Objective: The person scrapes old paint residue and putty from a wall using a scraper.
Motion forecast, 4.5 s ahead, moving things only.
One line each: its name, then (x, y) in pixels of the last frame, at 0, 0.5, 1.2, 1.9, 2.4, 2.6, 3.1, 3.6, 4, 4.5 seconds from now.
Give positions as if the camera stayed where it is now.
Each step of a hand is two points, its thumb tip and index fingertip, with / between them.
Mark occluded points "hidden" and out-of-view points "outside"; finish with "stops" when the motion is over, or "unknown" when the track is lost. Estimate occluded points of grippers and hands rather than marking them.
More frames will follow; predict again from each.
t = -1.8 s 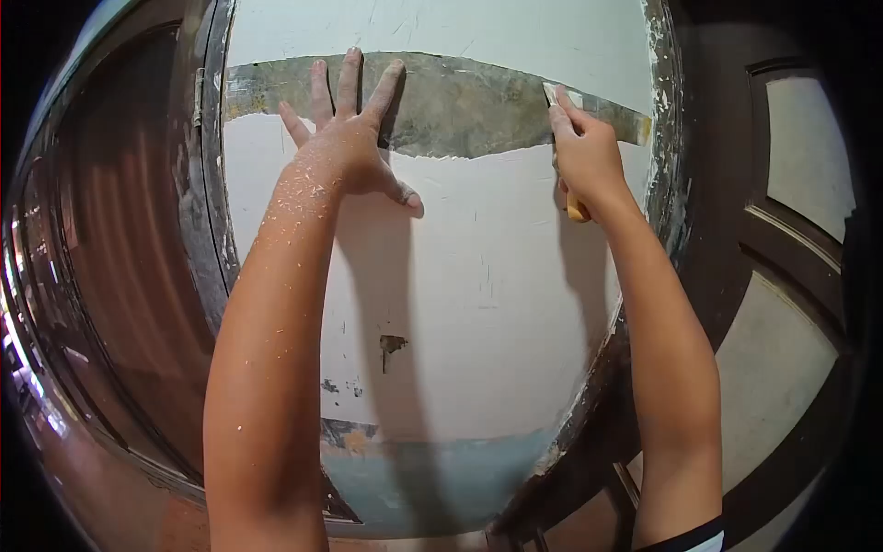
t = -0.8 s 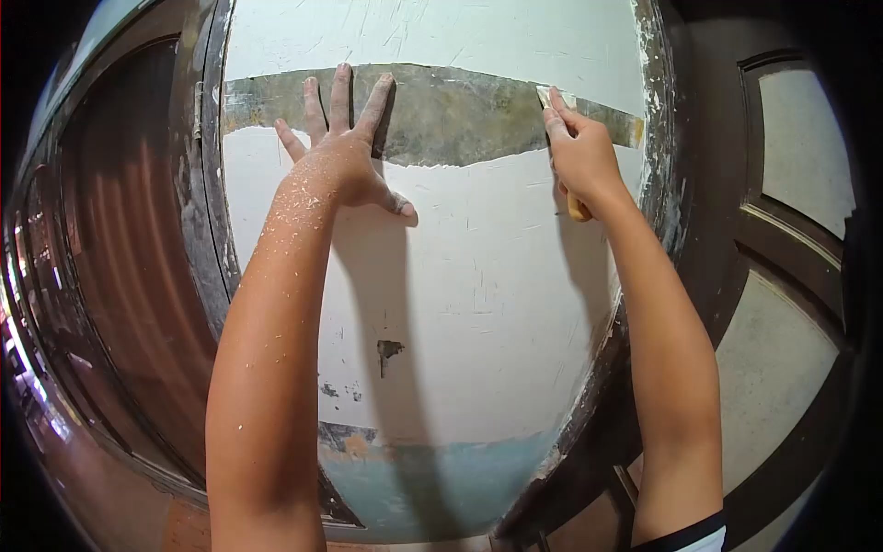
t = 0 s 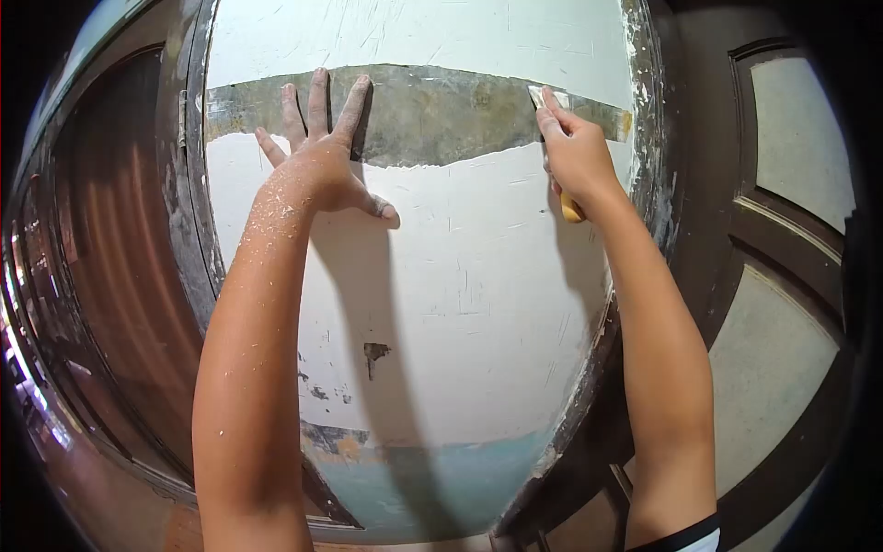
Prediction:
paint scraper with orange handle: (552, 119) (559, 119) (569, 122) (578, 121) (584, 120) (584, 122) (590, 120) (595, 121) (598, 121) (604, 122)
right hand: (538, 115)/(540, 99) (549, 113)/(548, 99) (557, 117)/(553, 105) (566, 116)/(563, 102) (570, 116)/(571, 102) (568, 124)/(574, 108) (574, 124)/(579, 106) (580, 121)/(584, 105) (583, 123)/(587, 106) (590, 124)/(593, 107)

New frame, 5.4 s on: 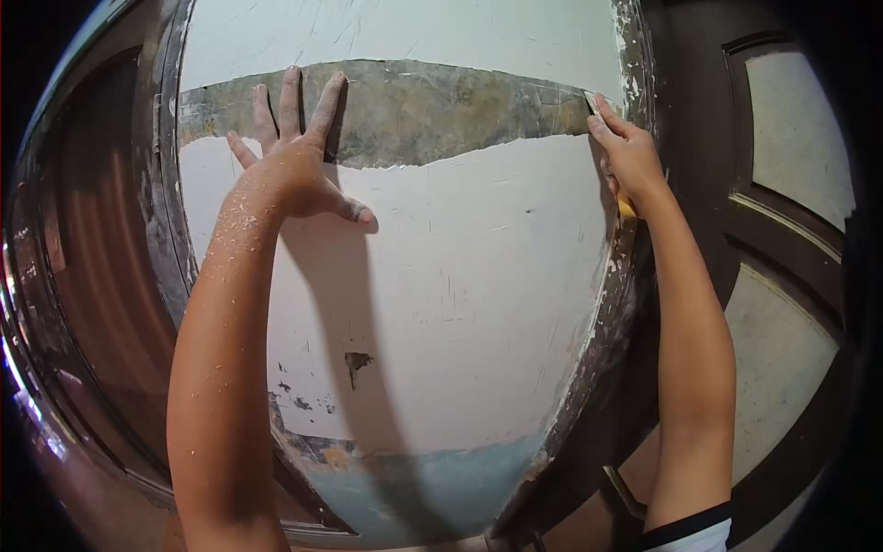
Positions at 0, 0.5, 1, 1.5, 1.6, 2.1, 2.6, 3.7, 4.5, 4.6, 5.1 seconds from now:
paint scraper with orange handle: (603, 119) (606, 120) (608, 121) (613, 135) (615, 133) (614, 128) (614, 126) (612, 117) stops
right hand: (590, 120)/(592, 104) (591, 123)/(594, 107) (594, 119)/(598, 104) (620, 152)/(624, 128) (620, 151)/(618, 132) (614, 144)/(615, 127) (612, 142)/(611, 134) (611, 135)/(613, 123) (611, 134)/(612, 119) stops

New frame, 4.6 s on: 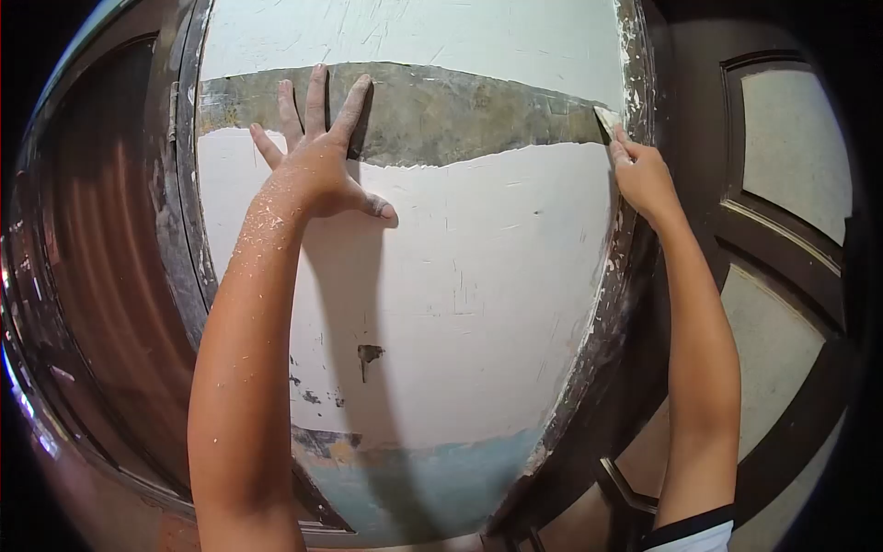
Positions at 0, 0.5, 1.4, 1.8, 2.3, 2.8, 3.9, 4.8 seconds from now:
paint scraper with orange handle: (611, 128) (613, 128) (609, 125) (602, 120) (592, 119) (579, 115) (549, 104) (517, 100)
right hand: (613, 140)/(614, 126) (617, 138)/(617, 126) (613, 140)/(614, 130) (603, 134)/(604, 129) (595, 129)/(593, 137) (582, 127)/(577, 123) (556, 120)/(554, 106) (527, 115)/(523, 100)

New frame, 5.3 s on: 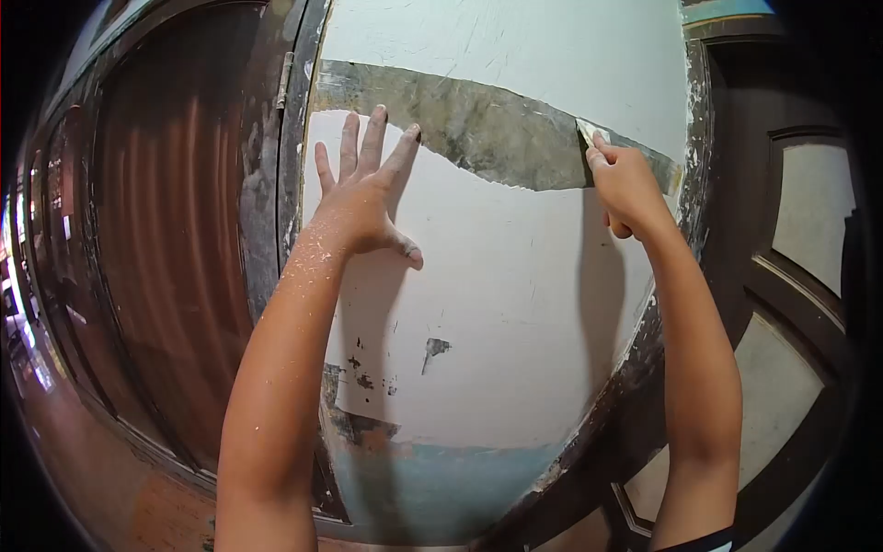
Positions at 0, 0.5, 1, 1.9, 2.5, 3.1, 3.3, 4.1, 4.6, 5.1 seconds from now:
paint scraper with orange handle: (592, 137) (577, 129) (560, 123) (510, 108) (483, 99) (459, 92) (443, 95) (441, 106) (403, 139) (366, 118)
left hand: (407, 272)/(410, 128) (413, 273)/(377, 127) (407, 274)/(369, 131) stops
right hand: (595, 151)/(592, 142) (577, 147)/(574, 144) (557, 139)/(556, 153) (512, 128)/(514, 138) (492, 147)/(494, 141) (464, 129)/(469, 108) (456, 131)/(457, 134) (442, 137)/(450, 115) (400, 193)/(415, 161) (535, 130)/(537, 88)

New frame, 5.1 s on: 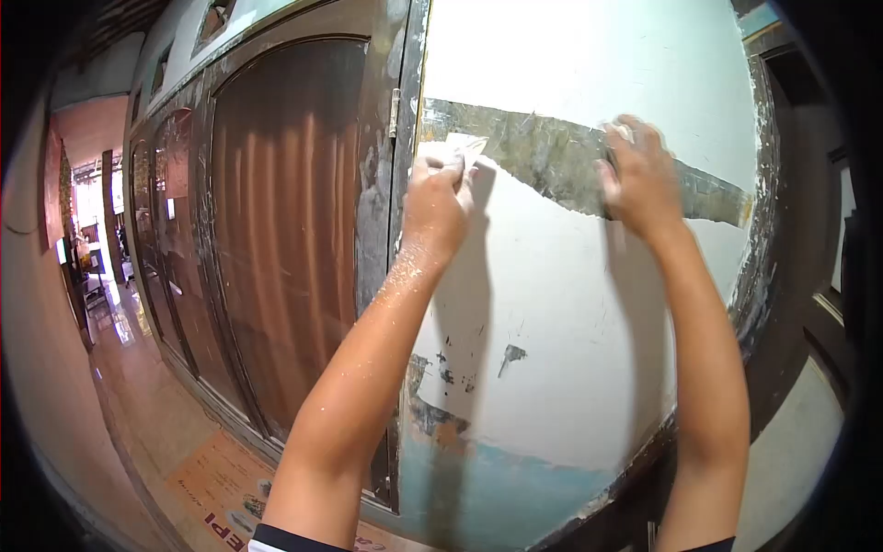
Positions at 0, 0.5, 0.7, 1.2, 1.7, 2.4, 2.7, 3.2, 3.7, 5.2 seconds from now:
paint scraper with orange handle: (464, 152) (462, 122) (464, 119) (460, 117) (446, 114) (439, 112) (445, 112) (469, 116) (488, 119) (538, 126)
left hand: (467, 176)/(459, 160) (465, 139)/(456, 125) (466, 136)/(457, 123) (459, 134)/(451, 119) (447, 129)/(433, 116) (441, 127)/(431, 114) (447, 128)/(436, 117) (469, 132)/(459, 120) (485, 135)/(476, 124) (544, 147)/(527, 141)
right hand: (606, 164)/(607, 125) (650, 167)/(656, 129) (653, 169)/(659, 136) (654, 170)/(661, 141) stops

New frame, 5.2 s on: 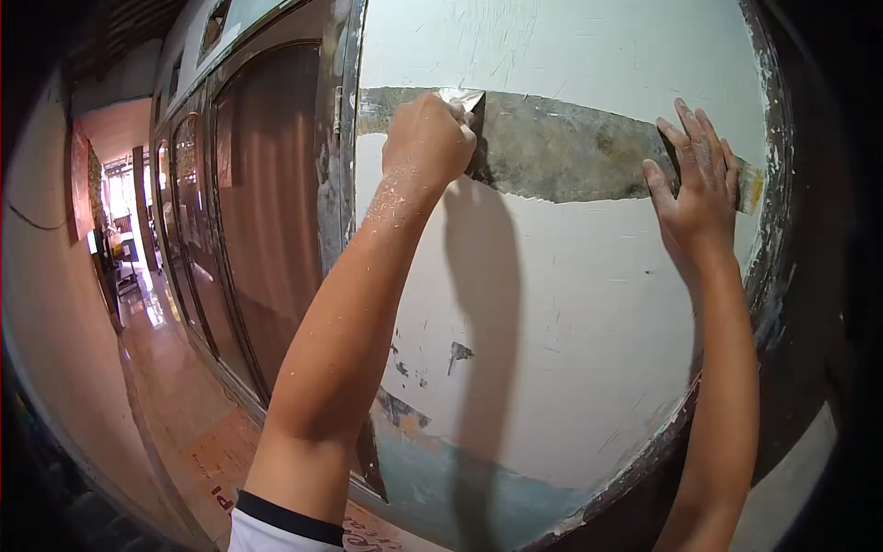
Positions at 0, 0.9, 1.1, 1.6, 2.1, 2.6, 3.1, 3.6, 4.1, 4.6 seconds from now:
paint scraper with orange handle: (462, 102) (494, 110) (507, 110) (531, 115) (551, 111) (566, 113) (611, 158) (713, 188) (736, 185) (742, 188)
left hand: (466, 124)/(455, 120) (496, 131)/(485, 128) (504, 127)/(495, 131) (527, 138)/(522, 139) (550, 129)/(537, 136) (558, 133)/(552, 137) (619, 137)/(615, 132) (541, 126)/(529, 105) (466, 262)/(463, 122) (466, 265)/(466, 125)
right hand: (657, 162)/(662, 119) (663, 183)/(670, 134) (665, 184)/(672, 135) (664, 184)/(672, 138) (663, 185)/(673, 141) (663, 184)/(675, 139) (659, 170)/(668, 181) (722, 224)/(716, 189) (735, 222)/(733, 218) (746, 214)/(748, 195)

